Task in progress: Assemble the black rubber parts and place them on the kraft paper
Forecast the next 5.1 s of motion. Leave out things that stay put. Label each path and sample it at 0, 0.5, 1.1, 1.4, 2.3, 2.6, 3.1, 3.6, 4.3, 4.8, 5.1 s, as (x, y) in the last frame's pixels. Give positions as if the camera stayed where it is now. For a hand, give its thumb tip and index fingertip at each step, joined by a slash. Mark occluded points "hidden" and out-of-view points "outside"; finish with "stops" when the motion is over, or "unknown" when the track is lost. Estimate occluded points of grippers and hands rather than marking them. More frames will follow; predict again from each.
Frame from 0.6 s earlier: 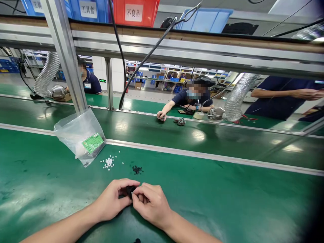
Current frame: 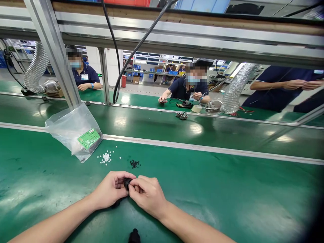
black rubber part: (127, 183) (126, 184) (127, 181) (130, 181) (129, 182) (130, 180) (133, 184) (134, 187) (121, 181) (121, 183) (116, 183)
black rubber part: (117, 202) (117, 202) (117, 202) (117, 202) (117, 202) (117, 202) (117, 202) (117, 202) (117, 202) (126, 178) (124, 180)
left hand: (130, 193)/(137, 181) (129, 196)/(138, 183) (132, 193)/(135, 178) (134, 193)/(137, 175) (132, 186)/(136, 181) (133, 186)/(135, 177) (134, 185)/(137, 181) (135, 188)/(137, 188) (126, 185)/(128, 178) (123, 187)/(124, 185) (118, 190)/(116, 188)
right hand: (133, 185)/(131, 191) (133, 185)/(130, 193) (132, 183)/(129, 182) (130, 181)/(132, 186) (134, 186)/(136, 191) (132, 182)/(133, 187) (137, 179)/(143, 194) (136, 184)/(144, 199) (137, 179)/(137, 175) (132, 187)/(127, 176) (129, 183)/(124, 176)

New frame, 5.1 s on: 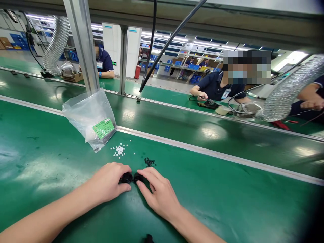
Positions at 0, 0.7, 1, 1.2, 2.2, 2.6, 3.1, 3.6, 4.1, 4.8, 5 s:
black rubber part: (127, 178) (123, 187) (123, 187) (123, 187) (123, 187) (123, 187) (123, 187) (130, 198) (139, 179) stops
black rubber part: (139, 179) (138, 192) (140, 208) stops
left hand: (129, 187)/(127, 184) (117, 159)/(123, 159) (113, 159)/(119, 159) (115, 157)/(118, 160) (147, 174)/(142, 182) (149, 175)/(142, 181) (148, 171)/(138, 177) (130, 212)/(135, 197) (141, 189)/(143, 179) stops
right hand: (141, 182)/(137, 174) (142, 192)/(135, 188) (152, 173)/(146, 163) (151, 172)/(145, 164) (149, 176)/(145, 180) (148, 177)/(144, 179) (147, 178)/(139, 175) (149, 182)/(147, 184) (145, 184)/(141, 186) (146, 183)/(142, 188) (146, 184)/(143, 192)

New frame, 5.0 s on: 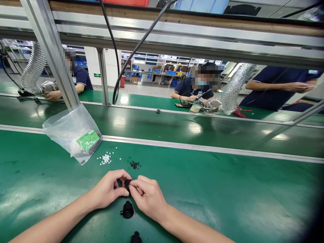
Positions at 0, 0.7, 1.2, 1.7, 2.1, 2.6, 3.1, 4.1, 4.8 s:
black rubber part: (128, 184) (129, 175) (128, 177) (127, 179) (128, 192) stops
left hand: (128, 192)/(131, 184) (128, 179)/(131, 167) (128, 181)/(131, 165) (126, 182)/(130, 166) (115, 169)/(118, 169) (118, 160)/(123, 159) (123, 160)/(123, 166) (132, 176)/(127, 180) (136, 179)/(130, 181)
right hand: (134, 186)/(132, 194) (133, 180)/(130, 171) (132, 180)/(130, 179) (130, 185)/(129, 184) (143, 171)/(140, 167) (141, 169)/(140, 173) (136, 181)/(134, 183) (135, 178)/(136, 177) (134, 178)/(136, 179)

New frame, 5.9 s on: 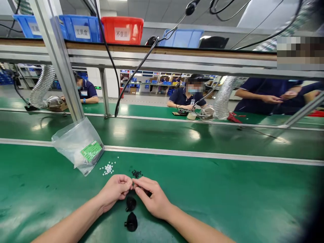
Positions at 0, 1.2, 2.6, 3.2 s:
left hand: (137, 181)/(130, 188) outside/(147, 231) (138, 192)/(136, 181) (135, 185)/(136, 175)
right hand: (136, 188)/(128, 183) (140, 178)/(139, 183) (139, 186)/(138, 194) (139, 185)/(137, 182)

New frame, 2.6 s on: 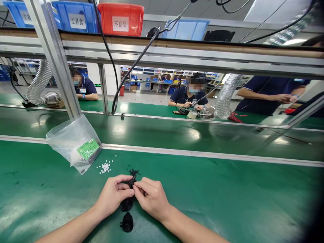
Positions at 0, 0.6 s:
left hand: (136, 192)/(134, 180) (133, 184)/(134, 173)
right hand: (137, 185)/(136, 193) (137, 184)/(135, 181)

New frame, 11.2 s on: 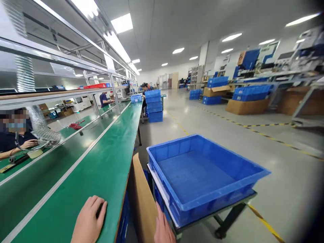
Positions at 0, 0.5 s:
left hand: (106, 203)/(107, 207) (78, 211)/(79, 219)

